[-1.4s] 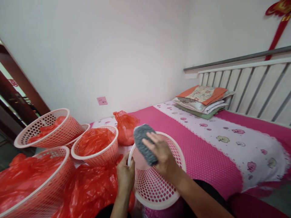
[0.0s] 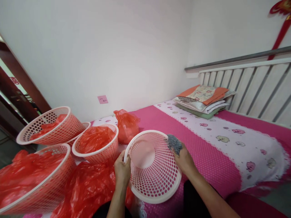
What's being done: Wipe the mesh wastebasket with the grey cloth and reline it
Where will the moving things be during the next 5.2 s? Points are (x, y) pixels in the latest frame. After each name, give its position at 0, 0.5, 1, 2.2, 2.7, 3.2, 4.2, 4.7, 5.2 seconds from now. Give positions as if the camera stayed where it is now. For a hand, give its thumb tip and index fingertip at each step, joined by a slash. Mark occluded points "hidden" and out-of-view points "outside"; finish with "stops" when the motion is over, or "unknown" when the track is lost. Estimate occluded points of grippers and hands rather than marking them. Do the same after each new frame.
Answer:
pink mesh wastebasket: (153, 166) (158, 163) (156, 162) (150, 143) (150, 142) (142, 143) (155, 163) (171, 173) (178, 180)
grey cloth: (175, 144) (182, 148) (182, 148) (176, 163) (173, 169) (179, 173) (193, 183) (198, 142) (154, 138)
left hand: (130, 155)/(132, 151) (136, 154)/(131, 146) (139, 164)/(140, 160) (144, 161)/(136, 152) unknown
right hand: (173, 147)/(173, 140) (179, 151)/(179, 145) (178, 150)/(180, 144) (169, 161)/(168, 160) (165, 165)/(165, 163) unknown

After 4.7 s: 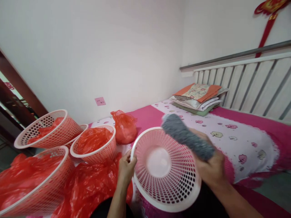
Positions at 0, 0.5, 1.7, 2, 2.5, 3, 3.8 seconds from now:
pink mesh wastebasket: (165, 168) (172, 174) (139, 145) (141, 142) (151, 139) (178, 133) (147, 120)
grey cloth: (186, 137) (149, 136) (170, 160) (150, 180) (153, 172) stops
left hand: (138, 156)/(139, 150) (144, 159)/(145, 151) (123, 157)/(126, 152) (126, 154)/(129, 150) (134, 148)/(135, 145) unknown
right hand: (187, 145)/(187, 134) (154, 140)/(145, 134) (164, 161)/(163, 159) (154, 176)/(153, 175) (181, 145)/(174, 150) (199, 143)/(198, 143) (154, 119)/(155, 120)

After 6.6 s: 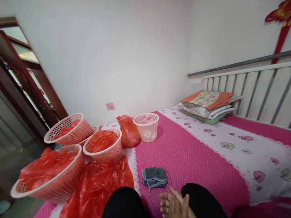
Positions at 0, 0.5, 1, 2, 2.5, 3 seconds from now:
pink mesh wastebasket: (147, 127) (145, 125) (154, 131) (151, 153) (144, 156) (144, 157)
grey cloth: (155, 177) (155, 177) (156, 178) (172, 197) (171, 187) (170, 175)
right hand: (172, 188)/(163, 197) (148, 130)/(147, 124) (160, 140)/(159, 141) (160, 164)/(158, 166) (154, 172)/(149, 169) (165, 193)/(167, 201)

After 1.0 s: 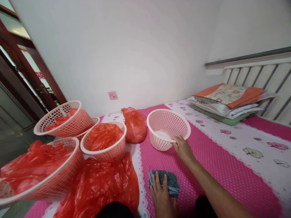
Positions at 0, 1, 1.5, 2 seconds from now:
pink mesh wastebasket: (167, 129) (166, 159) (156, 161) (155, 162)
grey cloth: (165, 183) (185, 210) (188, 202) (192, 192)
left hand: (171, 201)/(166, 179) (194, 213)/(198, 203) unknown
right hand: (172, 139)/(171, 142) (177, 175)/(175, 178) (169, 184)/(163, 179) (186, 217)/outside

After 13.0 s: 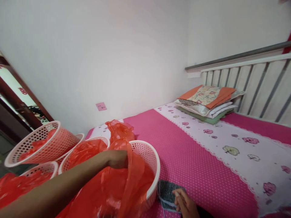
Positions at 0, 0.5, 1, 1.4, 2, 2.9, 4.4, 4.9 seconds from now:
red plastic bag: (119, 185) (114, 186) (112, 193) (129, 167) (130, 175) (133, 179) (133, 179) (134, 183)
right hand: (175, 190)/(172, 197) (174, 196)/(167, 189) (143, 195)/(132, 200) (162, 159)/(155, 158) (168, 160)/(160, 160) (164, 167)/(164, 165) (155, 159)/(156, 160) (163, 174)/(166, 176)

